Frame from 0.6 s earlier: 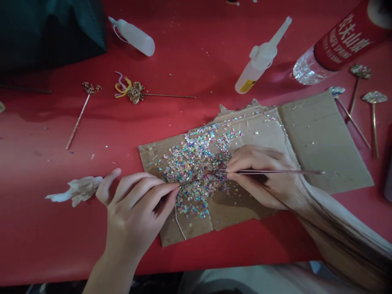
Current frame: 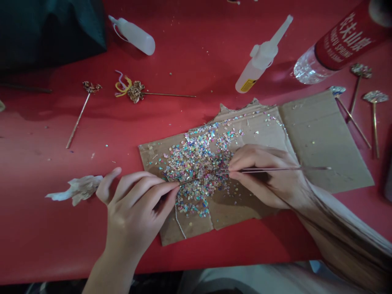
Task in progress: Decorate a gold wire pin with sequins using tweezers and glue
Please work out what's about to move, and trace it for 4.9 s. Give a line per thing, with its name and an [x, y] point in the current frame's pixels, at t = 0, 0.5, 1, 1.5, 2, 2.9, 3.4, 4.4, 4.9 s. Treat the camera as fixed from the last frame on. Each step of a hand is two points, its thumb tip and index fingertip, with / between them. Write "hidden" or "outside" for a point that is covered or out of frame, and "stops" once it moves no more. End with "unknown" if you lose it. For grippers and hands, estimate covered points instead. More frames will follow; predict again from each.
right hand: [232, 175]/[234, 177] [231, 176]/[232, 177] [232, 173]/[233, 176] [231, 172]/[231, 175] [232, 171]/[230, 174] [229, 172]/[228, 175] [229, 174]/[228, 175] [231, 172]/[228, 172] [232, 172]/[230, 174]

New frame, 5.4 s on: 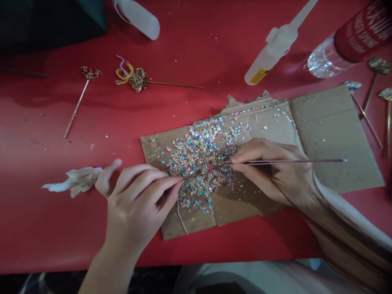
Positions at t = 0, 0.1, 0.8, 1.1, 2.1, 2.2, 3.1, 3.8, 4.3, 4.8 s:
pink metal tweezers: [280, 161] [281, 159] [282, 157] [280, 157] [319, 123] [328, 120] [316, 190] [308, 171] [289, 140] [288, 151]
gold wire pin with sequined head: [197, 174] [197, 174] [197, 174] [198, 174] [196, 178] [196, 178] [202, 195] [200, 191] [209, 109] [209, 119]
left hand: [174, 180]/[178, 183] [173, 180]/[178, 183] [174, 179]/[178, 184] [173, 179]/[178, 183] [177, 183]/[178, 186] [177, 184]/[178, 187] [182, 209]/[183, 202] [176, 201]/[180, 194] [191, 110]/[188, 110] [189, 116]/[185, 117]
right hand: [236, 168]/[235, 169] [236, 168]/[237, 169] [237, 164]/[235, 167] [236, 163]/[234, 166] [295, 122]/[291, 125] [292, 122]/[287, 121] [308, 198]/[295, 177] [287, 174]/[280, 172] [257, 151]/[263, 153] [251, 157]/[257, 158]

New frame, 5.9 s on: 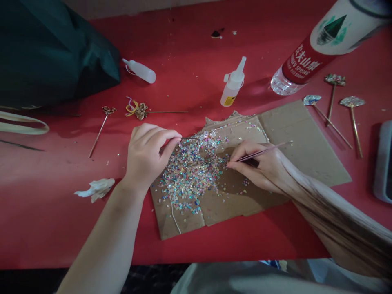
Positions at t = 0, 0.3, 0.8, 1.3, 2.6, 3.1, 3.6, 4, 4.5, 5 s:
pink metal tweezers: [254, 154] [255, 154] [268, 157] [277, 151] [278, 154] [284, 160] [289, 160] [287, 164] [285, 165] [303, 152]
gold wire pin with sequined head: [195, 138] [196, 140] [197, 142] [207, 156] stops
right hand: [227, 163]/[234, 165] [228, 163]/[235, 166] [233, 167]/[238, 167] [237, 157]/[244, 159] [235, 160]/[242, 161] [239, 162]/[244, 163] [241, 161]/[244, 161] [238, 163]/[242, 163] [237, 164]/[242, 162] [247, 158]/[251, 157]

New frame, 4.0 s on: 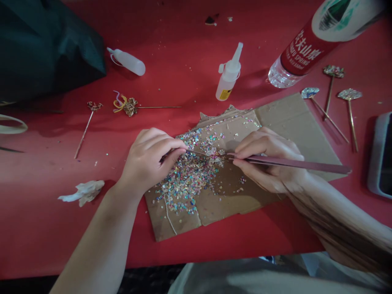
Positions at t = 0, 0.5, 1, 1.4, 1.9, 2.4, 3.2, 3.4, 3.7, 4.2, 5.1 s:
pink metal tweezers: [285, 163] [284, 163] [303, 149] [273, 152] [270, 152] [271, 153] [270, 154] [270, 153] [275, 152] [299, 135] [263, 145]
gold wire pin with sequined head: [201, 153] [201, 153] [201, 153] [201, 156] [202, 156] [201, 156] [201, 156] [201, 156] [201, 156] [201, 156] [190, 149]
left hand: [185, 151]/[184, 149] [185, 152]/[184, 149] [185, 151]/[184, 149] [187, 153]/[187, 151] [187, 154]/[187, 152] [188, 154]/[186, 152] [187, 154]/[187, 152] [187, 154]/[186, 152] [186, 153]/[186, 152] [186, 153]/[186, 151] [168, 155]/[169, 154]
right hand: [235, 161]/[239, 161] [234, 163]/[238, 161] [243, 156]/[248, 155] [232, 157]/[239, 161] [230, 157]/[236, 162] [230, 157]/[237, 162] [229, 158]/[236, 162] [231, 158]/[235, 162] [232, 156]/[236, 162] [253, 140]/[251, 146] [243, 136]/[236, 132]

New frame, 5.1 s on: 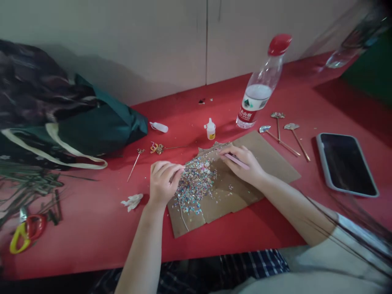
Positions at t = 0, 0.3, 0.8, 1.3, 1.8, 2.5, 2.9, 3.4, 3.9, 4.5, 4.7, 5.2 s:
pink metal tweezers: [236, 161] [234, 163] [246, 187] [242, 184] [241, 192] [238, 199] [232, 201] [240, 190] [235, 193] hidden hidden hidden
gold wire pin with sequined head: [194, 167] [185, 183] [176, 192] [181, 191] [190, 192] [192, 196] [193, 195] [180, 195] [171, 198] hidden hidden outside
left hand: [182, 170]/[183, 170] [173, 190]/[175, 188] [163, 202]/[166, 196] [172, 200]/[170, 196] [183, 201]/[185, 197] [184, 202]/[187, 198] [185, 202]/[187, 198] [172, 202]/[175, 198] [161, 207]/[164, 202] unknown
right hand: [223, 157]/[219, 156] [222, 159]/[218, 157] [233, 178]/[228, 175] [233, 178]/[229, 173] [228, 185]/[222, 182] [224, 187]/[220, 187] [222, 189]/[219, 187] [233, 179]/[230, 176] [231, 185]/[224, 176] [226, 187]/[217, 176] [224, 187]/[215, 174] [224, 187]/[218, 177]

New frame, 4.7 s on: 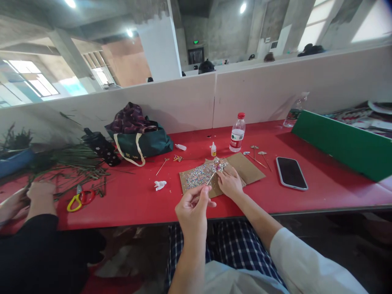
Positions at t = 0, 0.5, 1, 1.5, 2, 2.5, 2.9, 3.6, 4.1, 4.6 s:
pink metal tweezers: hidden hidden [220, 177] [220, 177] [220, 177] [220, 177] [220, 177] [227, 164] [227, 154] [231, 157]
gold wire pin with sequined head: [213, 176] [211, 175] [211, 176] [210, 178] [210, 178] [211, 178] [207, 178] [200, 149] [203, 157] [204, 160]
left hand: [205, 186]/[205, 186] [205, 187]/[203, 186] [205, 187]/[205, 187] [204, 188]/[203, 187] [203, 189]/[203, 188] [204, 188]/[204, 187] [201, 184]/[201, 185] [193, 153]/[195, 153] [197, 159]/[198, 158] [199, 160]/[200, 160]
right hand: [220, 178]/[215, 171] [220, 177]/[217, 172] [228, 161]/[219, 163] [220, 167]/[218, 171] [220, 170]/[219, 176] [221, 169]/[220, 175] [226, 166]/[223, 166] [222, 157]/[217, 159] [223, 152]/[222, 155] [222, 161]/[224, 163]

